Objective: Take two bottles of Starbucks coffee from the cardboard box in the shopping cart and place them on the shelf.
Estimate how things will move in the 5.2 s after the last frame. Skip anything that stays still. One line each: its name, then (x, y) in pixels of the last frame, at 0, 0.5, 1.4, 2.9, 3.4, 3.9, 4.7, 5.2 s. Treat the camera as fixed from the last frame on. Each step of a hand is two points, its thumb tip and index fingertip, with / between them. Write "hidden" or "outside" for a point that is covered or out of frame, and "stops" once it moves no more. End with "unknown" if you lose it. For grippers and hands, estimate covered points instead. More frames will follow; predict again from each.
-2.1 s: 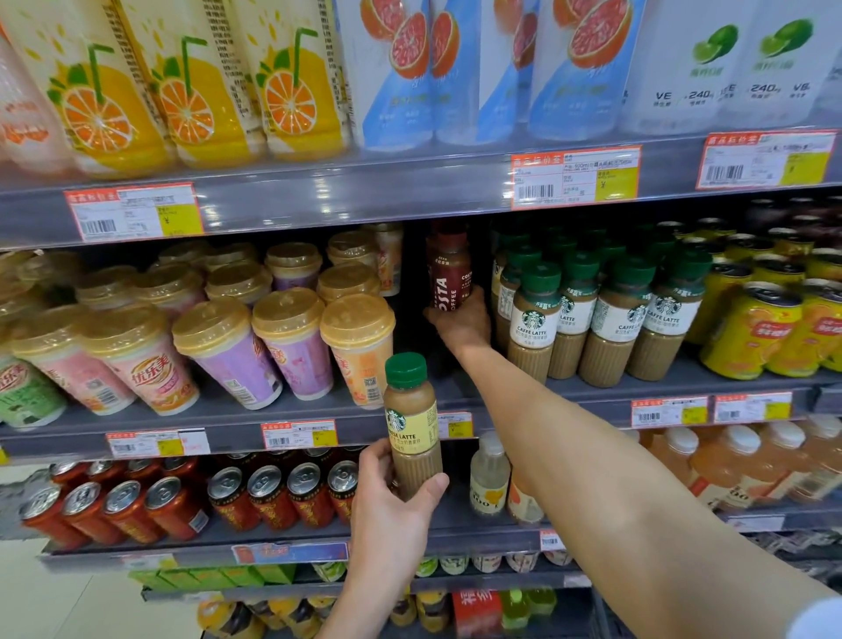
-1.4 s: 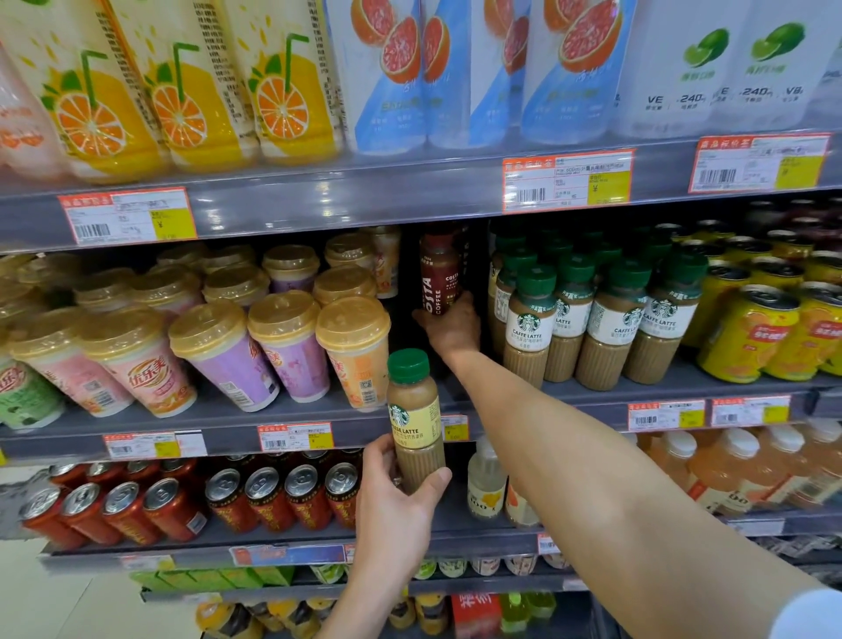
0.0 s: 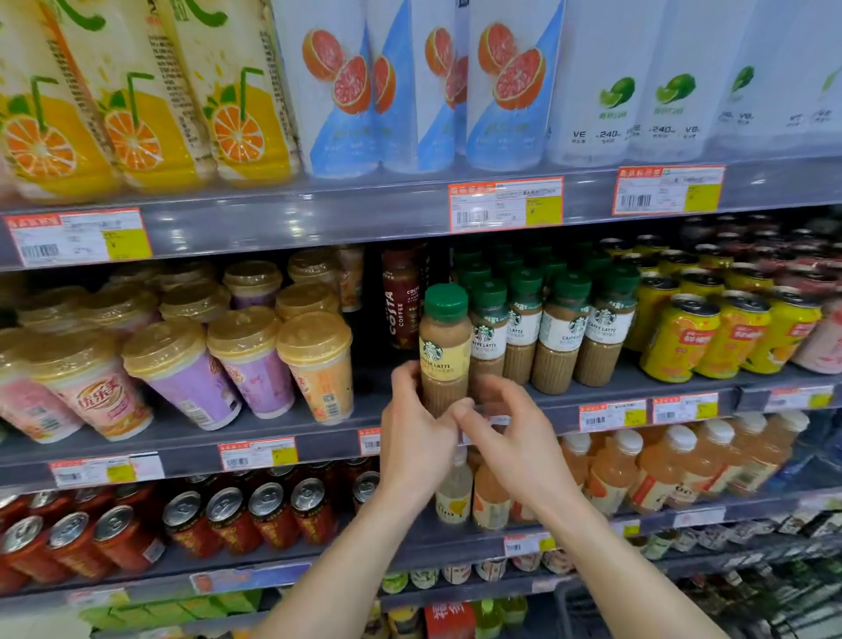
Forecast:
Starbucks bottle with yellow label: (445, 352) (430, 341) (450, 346) (481, 342) (483, 338) stops
Starbucks bottle with white label: (488, 336) (485, 337) (478, 326) (478, 326) (479, 280) (475, 278) stops
left hand: (465, 403)/(430, 367) (457, 387)/(423, 355) (478, 395)/(438, 361) (470, 400)/(471, 341) (521, 354)/(468, 302) (529, 375)/(485, 308) (455, 277)/(459, 275) (454, 278)/(487, 291)
right hand: (459, 408)/(474, 374) (472, 381)/(506, 373) (502, 383)/(501, 358) (470, 364)/(494, 334) (480, 394)/(501, 356) (476, 392)/(499, 359) (466, 384)/(502, 365) (465, 379)/(497, 371)

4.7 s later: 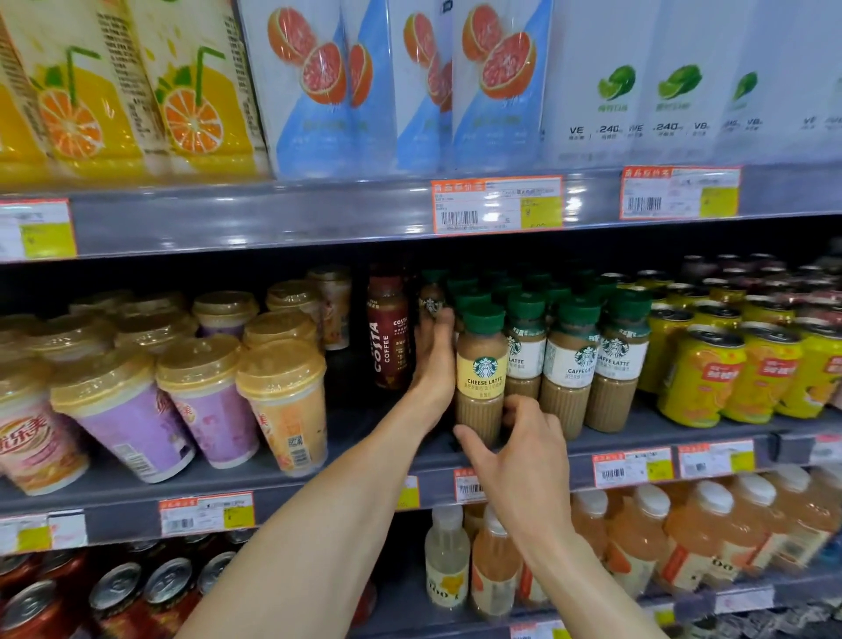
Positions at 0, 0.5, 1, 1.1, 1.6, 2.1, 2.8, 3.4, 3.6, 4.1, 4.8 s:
Starbucks bottle with white label: (524, 353) (524, 353) (524, 353) (524, 353) (524, 353) (524, 353) (524, 353) (529, 367) stops
Starbucks bottle with white label: (618, 361) (618, 361) (618, 361) (618, 361) (620, 360) (622, 355) (617, 391) (622, 366) stops
left hand: (445, 302)/(451, 306) (446, 307)/(482, 324) (441, 305)/(485, 319) (448, 306)/(490, 323) (464, 327)/(451, 312) (463, 329)/(442, 312) (522, 394)/(461, 346) (512, 403)/(466, 352) (510, 403)/(464, 351) (510, 403)/(463, 350) (507, 403)/(466, 368)
right hand: (459, 427)/(501, 405) (458, 420)/(496, 411) (457, 422)/(492, 407) (459, 423)/(493, 410) (549, 408)/(664, 354) (548, 404)/(659, 339) (517, 298)/(547, 275) (524, 308)/(521, 285) (530, 314)/(519, 290) (540, 288)/(542, 264) (573, 326)/(580, 288)

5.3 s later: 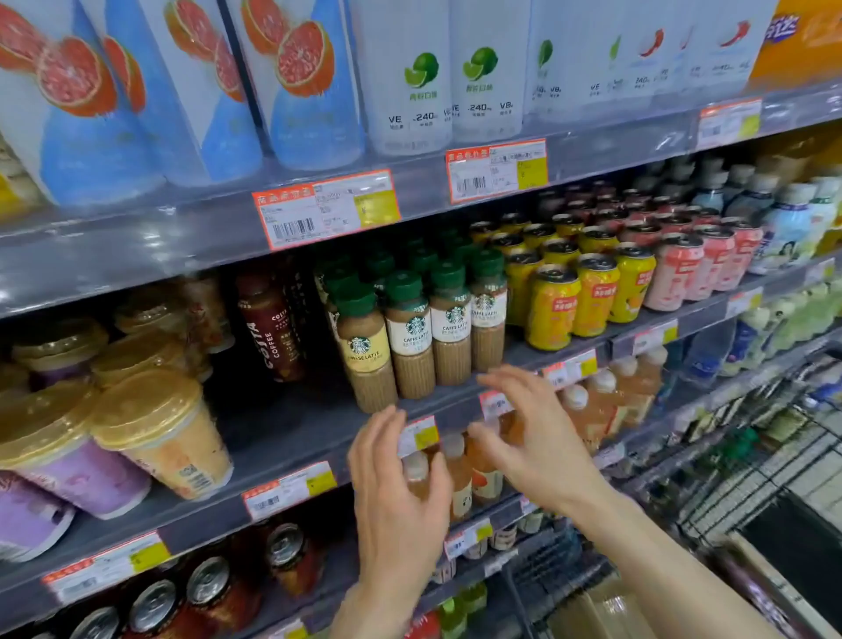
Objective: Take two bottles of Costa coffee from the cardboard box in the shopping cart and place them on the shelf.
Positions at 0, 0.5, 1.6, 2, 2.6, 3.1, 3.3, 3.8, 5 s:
dark red Costa coffee bottle: hidden outside (770, 585) (752, 598) (791, 636) outside outside (280, 485) (264, 341)
dark red Costa coffee bottle: hidden outside (735, 620) (718, 624) (711, 632) outside outside outside (248, 458)
left hand: (437, 452)/(400, 406) outside/(479, 591) outside outside outside outside outside outside (296, 485)/(249, 454)
right hand: (473, 424)/(478, 378) outside/(559, 589) (782, 625)/(773, 600) (747, 630)/(764, 617) outside outside outside (268, 509)/(308, 459) (273, 387)/(302, 363)

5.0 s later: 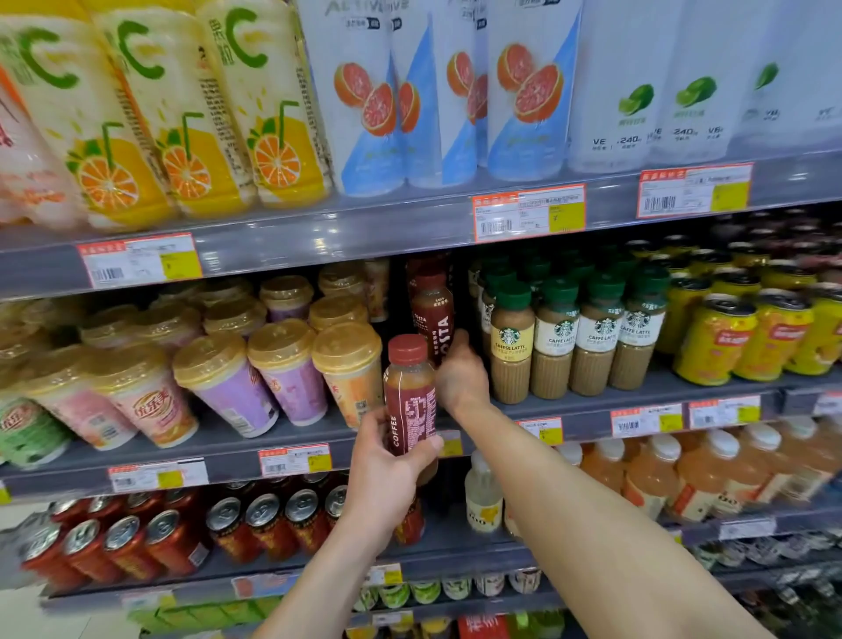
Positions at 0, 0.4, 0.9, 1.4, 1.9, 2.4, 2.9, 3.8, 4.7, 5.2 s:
dark red Costa coffee bottle: (433, 318) (435, 311) (435, 287) (435, 287) (435, 287) (435, 287) (435, 287) hidden hidden hidden
dark red Costa coffee bottle: (410, 406) (412, 402) (418, 386) (436, 338) (442, 334) (443, 335) (429, 315) stops
left hand: (443, 438)/(406, 404) (440, 436)/(407, 406) (446, 424)/(414, 391) (443, 370)/(432, 348) (437, 382)/(433, 358) (441, 417)/(426, 369) (496, 578)/(487, 533) outside outside outside
right hand: (425, 358)/(448, 344) (425, 353)/(450, 336) (460, 365)/(448, 351) (427, 367)/(438, 347) (435, 369)/(448, 352) (433, 381)/(455, 346) (523, 560)/(525, 532) outside outside outside

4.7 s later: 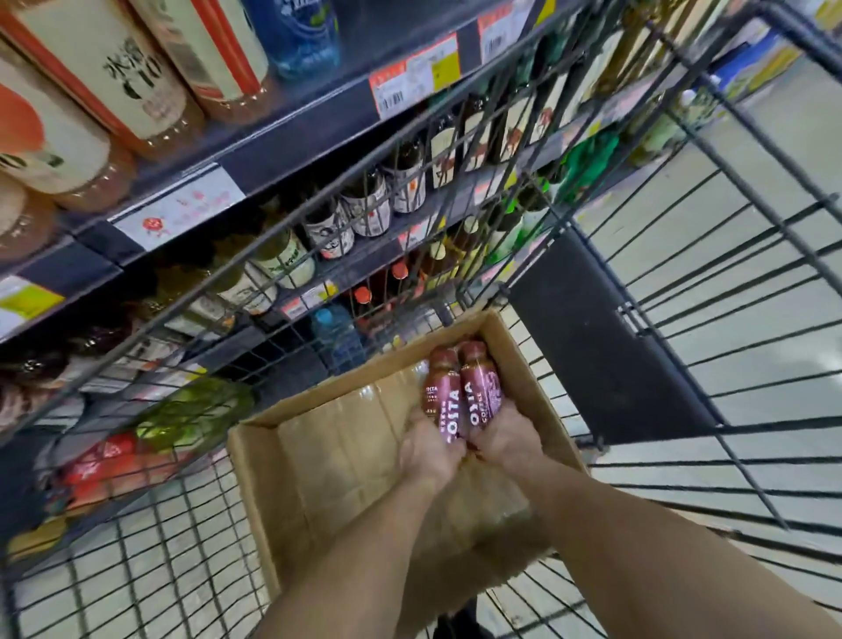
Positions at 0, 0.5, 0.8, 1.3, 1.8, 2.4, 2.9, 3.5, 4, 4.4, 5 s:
dark red Costa coffee bottle: (445, 398) (381, 439) (164, 532) hidden hidden hidden hidden hidden hidden hidden hidden
dark red Costa coffee bottle: (482, 390) (457, 414) (317, 476) hidden hidden hidden hidden hidden hidden hidden hidden
left hand: (466, 438)/(427, 413) (399, 485)/(368, 452) (188, 615)/(149, 557) unknown
right hand: (456, 419)/(488, 408) (431, 461)/(460, 455) (300, 590)/(314, 580) unknown

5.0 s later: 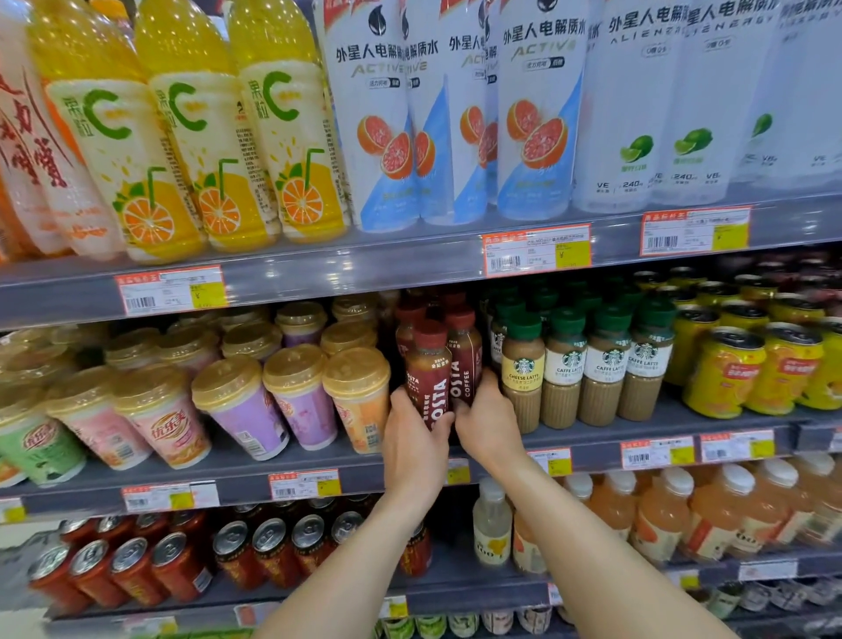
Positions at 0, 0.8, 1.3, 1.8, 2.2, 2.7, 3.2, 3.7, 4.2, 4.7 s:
left hand: (447, 411)/(419, 393) (431, 410)/(414, 394) (433, 411)/(411, 392) (436, 412)/(413, 394) (448, 414)/(409, 389) (451, 416)/(405, 393) (442, 412)/(414, 406) (441, 413)/(415, 407) (442, 415)/(413, 404) (453, 465)/(401, 413)
right hand: (461, 398)/(469, 376) (438, 407)/(464, 389) (455, 406)/(476, 379) (453, 404)/(479, 380) (459, 406)/(478, 378) (511, 410)/(549, 403) (510, 414)/(541, 411) (501, 417)/(532, 410) (504, 416)/(534, 405) (504, 438)/(531, 414)

